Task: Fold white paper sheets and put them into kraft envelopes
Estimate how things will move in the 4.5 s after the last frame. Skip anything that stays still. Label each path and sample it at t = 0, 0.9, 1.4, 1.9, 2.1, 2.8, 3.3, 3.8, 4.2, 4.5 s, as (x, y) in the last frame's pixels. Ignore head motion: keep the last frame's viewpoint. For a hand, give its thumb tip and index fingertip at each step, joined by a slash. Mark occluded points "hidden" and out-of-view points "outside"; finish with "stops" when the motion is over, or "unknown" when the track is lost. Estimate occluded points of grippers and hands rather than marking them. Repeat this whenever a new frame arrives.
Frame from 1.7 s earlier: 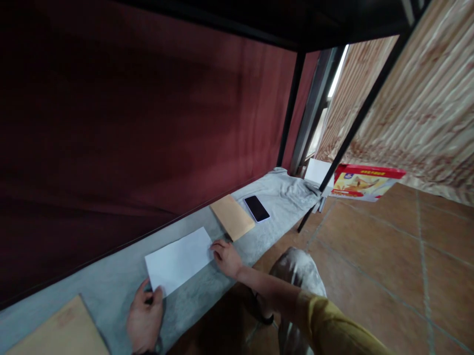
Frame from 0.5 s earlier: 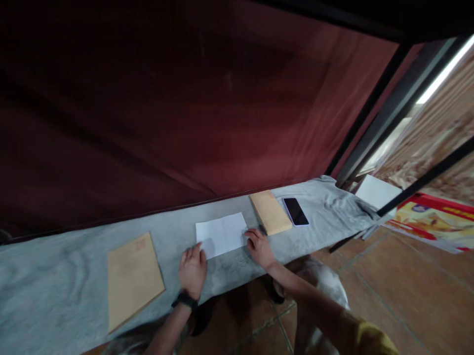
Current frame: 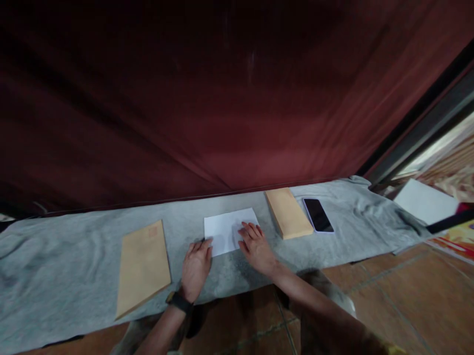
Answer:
left hand: (210, 249)/(213, 241) (207, 246)/(209, 237) (231, 244)/(230, 230) (226, 246)/(222, 231) (220, 248)/(214, 232) (232, 234)/(234, 218) (231, 232)/(230, 219) (230, 233)/(225, 220) (223, 236)/(219, 222) (219, 237)/(214, 224)
right hand: (241, 243)/(237, 233) (227, 242)/(228, 228) (233, 237)/(232, 224) (242, 235)/(241, 222) (245, 235)/(244, 222) (230, 226)/(229, 217) (234, 228)/(235, 218) (239, 230)/(239, 218) (244, 230)/(244, 218) (247, 230)/(246, 218)

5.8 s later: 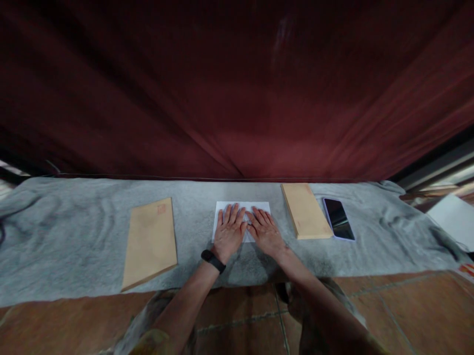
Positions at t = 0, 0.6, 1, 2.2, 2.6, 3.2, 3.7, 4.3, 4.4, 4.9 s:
white paper sheet: (243, 221) (245, 221) (243, 220) (243, 221) (244, 221) (226, 202) (234, 225) (238, 229) stops
left hand: (244, 224)/(245, 210) (237, 225)/(237, 211) (236, 225)/(235, 211) (218, 223)/(215, 212) unknown
right hand: (248, 227)/(247, 214) (259, 227)/(258, 215) (250, 229)/(248, 214) (264, 232)/(261, 217) (244, 245)/(238, 229) (252, 231)/(242, 212) (263, 236)/(244, 225) (257, 236)/(255, 242) (257, 235)/(256, 241) (260, 231)/(260, 227)

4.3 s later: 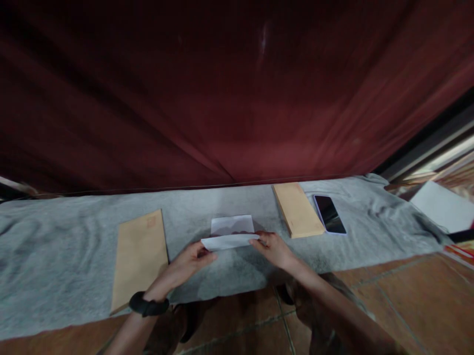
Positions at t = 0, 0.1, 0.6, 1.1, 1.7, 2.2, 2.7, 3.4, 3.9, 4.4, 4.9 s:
left hand: (216, 257)/(218, 251) (219, 251)/(222, 247) (218, 240)/(212, 248) (218, 239)/(215, 235) (217, 239)/(214, 232) (216, 239)/(214, 229) (217, 238)/(218, 229) (243, 254)/(234, 230) (243, 259)/(244, 239) (240, 260)/(237, 239) (230, 259)/(218, 236)
right hand: (251, 240)/(249, 246) (251, 239)/(250, 245) (254, 234)/(254, 231) (254, 233)/(255, 219) (253, 234)/(255, 220) (237, 238)/(232, 226) (235, 240)/(236, 223) (238, 239)/(237, 223) (252, 227)/(249, 215) (234, 246)/(232, 229) (248, 238)/(245, 223)

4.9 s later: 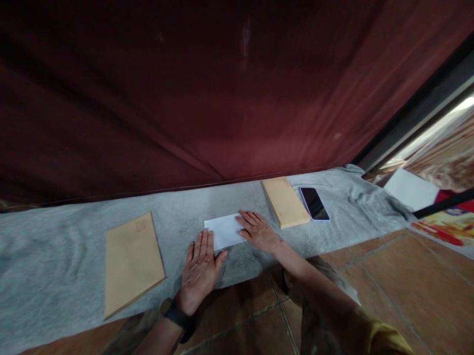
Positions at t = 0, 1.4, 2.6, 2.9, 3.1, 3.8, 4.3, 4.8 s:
left hand: (223, 253)/(211, 234) (252, 265)/(249, 244) (233, 269)/(228, 244) (224, 276)/(217, 249) (216, 276)/(209, 252) (243, 264)/(234, 239) (229, 264)/(220, 242) (235, 250)/(230, 234)
right hand: (240, 232)/(236, 219) (243, 214)/(238, 209) (246, 237)/(238, 221) (250, 236)/(239, 221) (251, 236)/(240, 222) (241, 232)/(234, 216) (244, 226)/(236, 214) (241, 221)/(241, 221)

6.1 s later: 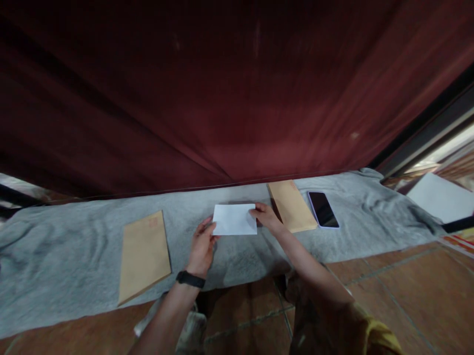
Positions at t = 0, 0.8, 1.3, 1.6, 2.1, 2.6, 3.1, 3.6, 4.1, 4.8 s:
left hand: (216, 224)/(214, 219) (216, 234)/(211, 220) (216, 235)/(213, 220) (216, 236)/(214, 222) (216, 236)/(214, 222) (220, 224)/(221, 213) (238, 229)/(231, 214) (233, 231)/(227, 218) (234, 232)/(223, 218) (231, 236)/(223, 220)
right hand: (248, 212)/(248, 214) (250, 216)/(247, 210) (250, 216)/(247, 208) (251, 217)/(248, 209) (229, 231)/(223, 223) (229, 234)/(224, 222) (235, 234)/(228, 220) (239, 231)/(237, 218) (247, 230)/(246, 216) (233, 235)/(230, 223)

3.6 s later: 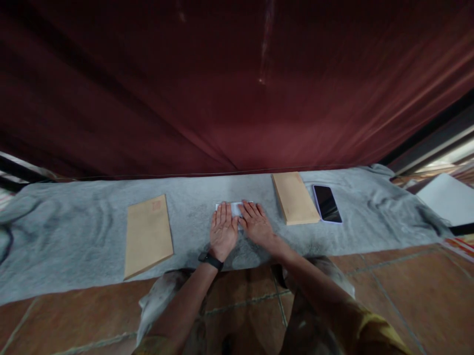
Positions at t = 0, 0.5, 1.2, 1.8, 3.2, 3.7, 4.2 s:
left hand: (234, 219)/(229, 206) (236, 220)/(225, 206) (232, 223)/(225, 208) (228, 224)/(225, 209) (222, 227)/(220, 212) (224, 220)/(223, 205) (227, 216)/(229, 202)
right hand: (240, 220)/(239, 207) (248, 219)/(248, 205) (235, 223)/(232, 211) (241, 226)/(237, 212) (234, 228)/(230, 215) (240, 223)/(236, 210) (247, 216)/(244, 200)

